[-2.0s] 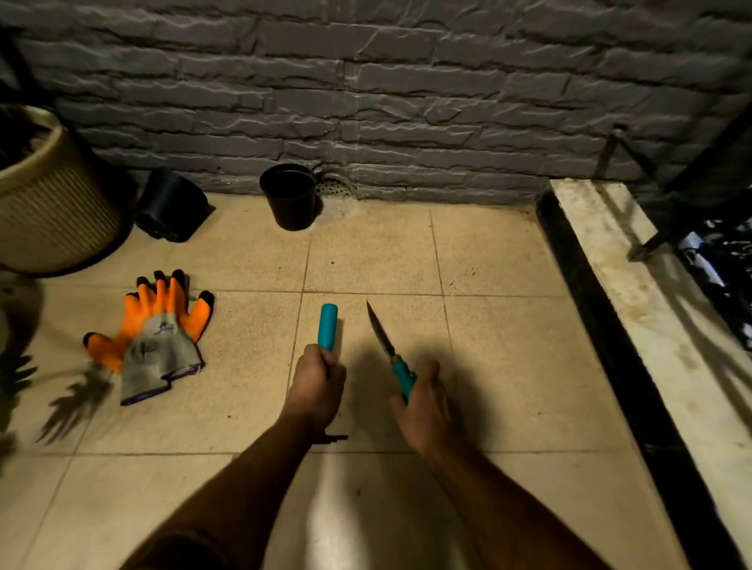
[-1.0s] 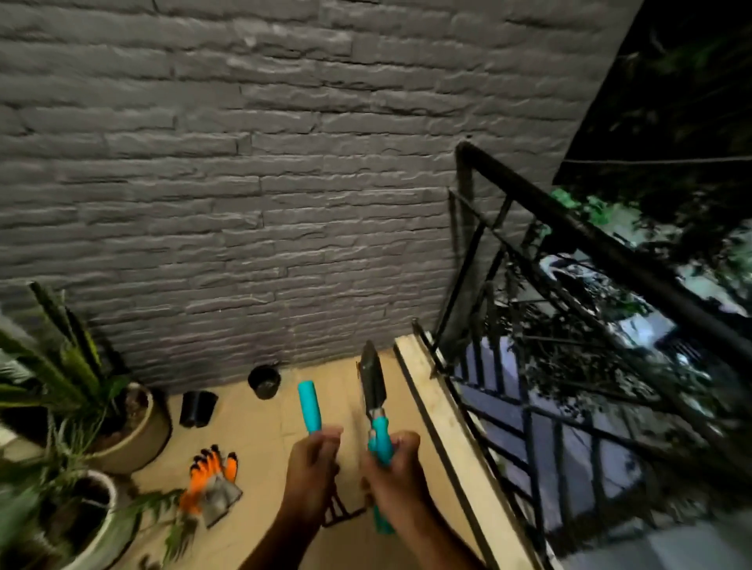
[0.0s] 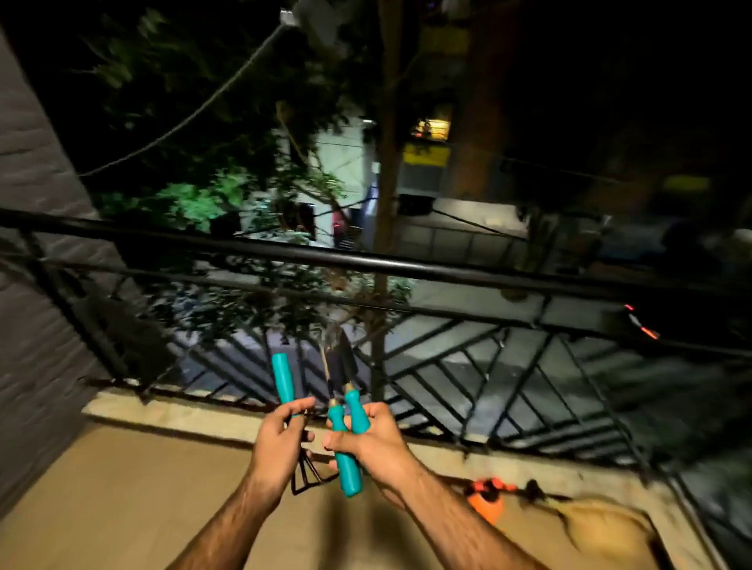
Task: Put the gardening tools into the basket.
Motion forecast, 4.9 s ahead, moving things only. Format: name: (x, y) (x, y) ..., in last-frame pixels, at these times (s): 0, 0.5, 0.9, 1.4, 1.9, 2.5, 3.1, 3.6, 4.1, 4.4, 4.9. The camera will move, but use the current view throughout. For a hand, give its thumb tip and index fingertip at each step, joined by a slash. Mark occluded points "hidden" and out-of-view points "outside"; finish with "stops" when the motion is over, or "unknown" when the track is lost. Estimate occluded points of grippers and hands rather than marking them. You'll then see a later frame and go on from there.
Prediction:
teal-handled hand cultivator: (290, 411) (481, 427) outside outside outside outside outside outside outside outside outside
wide teal-handled trowel: (350, 385) (587, 487) outside outside outside outside outside outside outside outside outside
narrow teal-handled trowel: (335, 409) (554, 494) outside outside outside outside outside outside outside outside outside
left hand: (299, 420)/(315, 405) (481, 440)/(507, 440) outside outside outside outside outside outside outside outside outside
right hand: (325, 448)/(351, 421) (521, 530)/(559, 525) outside outside outside outside outside outside outside outside outside

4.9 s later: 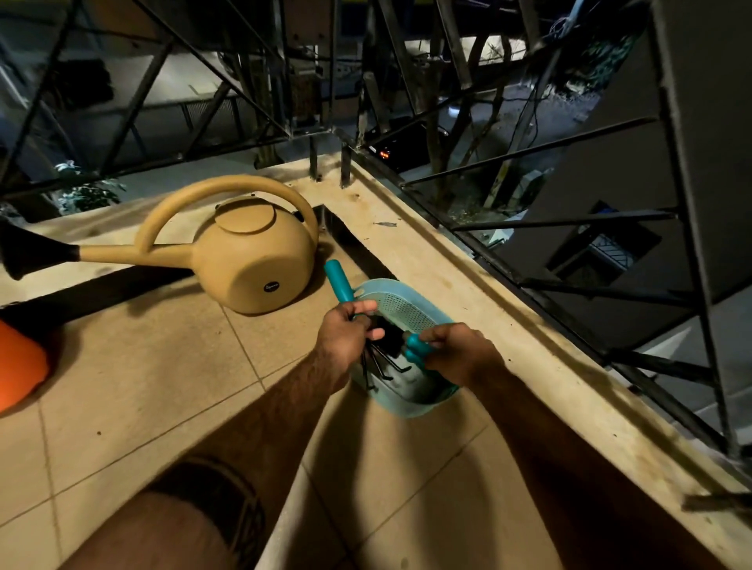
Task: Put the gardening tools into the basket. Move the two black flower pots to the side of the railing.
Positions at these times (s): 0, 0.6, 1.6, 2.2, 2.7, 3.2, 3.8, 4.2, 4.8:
teal-handled hand cultivator: (354, 314) (362, 322) (387, 342) (392, 316) (392, 316) (392, 316) (392, 316) hidden hidden
left hand: (366, 318)/(376, 306) (369, 321)/(371, 313) (386, 331)/(379, 303) (440, 251)/(400, 187) unknown
right hand: (420, 358)/(416, 341) (434, 312)/(423, 313) (395, 362)/(405, 342) (452, 223)/(485, 191) unknown

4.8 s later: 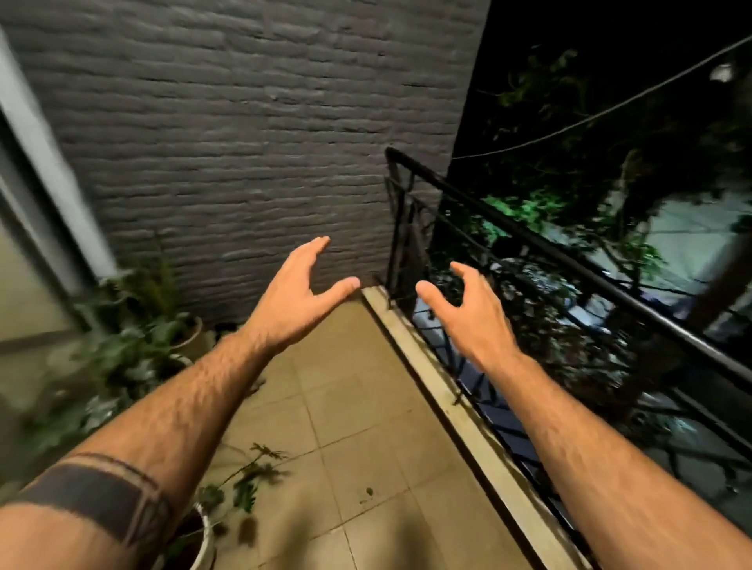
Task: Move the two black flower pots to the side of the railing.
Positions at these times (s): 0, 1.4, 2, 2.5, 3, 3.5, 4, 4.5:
left hand: (352, 277)/(321, 235) (267, 228)/(239, 214) (299, 214)/(269, 207) (265, 213)/(238, 221) (286, 232)/(263, 232) (266, 286)/(247, 284) (245, 324)/(228, 318) (236, 329)/(227, 318)
right hand: (419, 280)/(450, 257) (318, 223)/(333, 214) (328, 212)/(332, 201) (294, 210)/(302, 201) (304, 220)/(303, 211) (281, 275)/(280, 264) (270, 314)/(268, 304) (273, 323)/(267, 318)

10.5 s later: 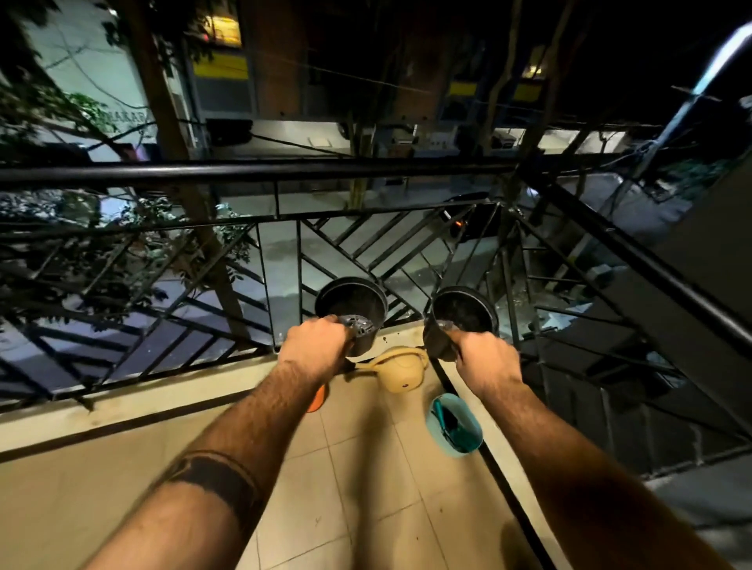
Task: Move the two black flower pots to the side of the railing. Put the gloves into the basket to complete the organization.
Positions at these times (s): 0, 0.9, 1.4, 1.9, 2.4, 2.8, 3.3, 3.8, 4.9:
black plastic flower pot: (351, 315) (371, 352) (349, 397) (340, 413) (340, 411) (343, 412) (343, 412) (343, 412) hidden
black plastic flower pot: (459, 322) (413, 340) (381, 385) (373, 399) (370, 400) (371, 403) (371, 403) (371, 403) hidden
left hand: (349, 351)/(342, 333) (368, 375)/(366, 363) (347, 405)/(345, 401) (337, 421)/(338, 414) (331, 423)/(333, 411) (337, 425)/(332, 404) (333, 406)/(318, 380) (288, 372)/(263, 334) unknown
right hand: (467, 352)/(453, 338) (422, 363)/(411, 356) (384, 400)/(375, 390) (377, 409)/(368, 398) (373, 416)/(367, 404) (372, 416)/(370, 398) (355, 394)/(363, 369) (331, 348)/(332, 311) outside

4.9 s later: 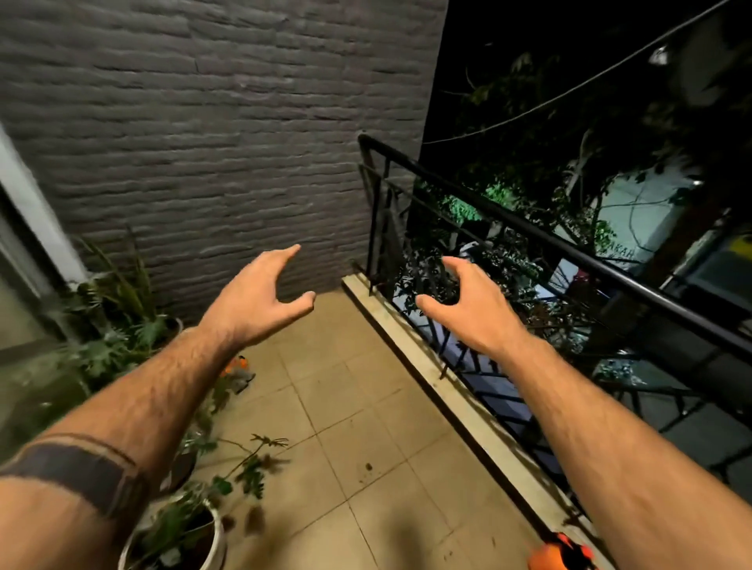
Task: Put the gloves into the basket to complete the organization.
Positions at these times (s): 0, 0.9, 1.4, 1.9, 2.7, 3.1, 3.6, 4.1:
left hand: (311, 292)/(292, 244) (252, 211)/(224, 179) (239, 210)/(209, 193) (236, 200)/(206, 185) (242, 209)/(211, 200) (243, 218)/(213, 211) (252, 210)/(220, 207) (243, 226)/(212, 228)
right hand: (414, 293)/(441, 252) (312, 201)/(320, 176) (272, 194)/(276, 177) (259, 188)/(259, 174) (258, 198)/(249, 185) (255, 204)/(248, 192) (249, 202)/(231, 192) (244, 218)/(226, 210)

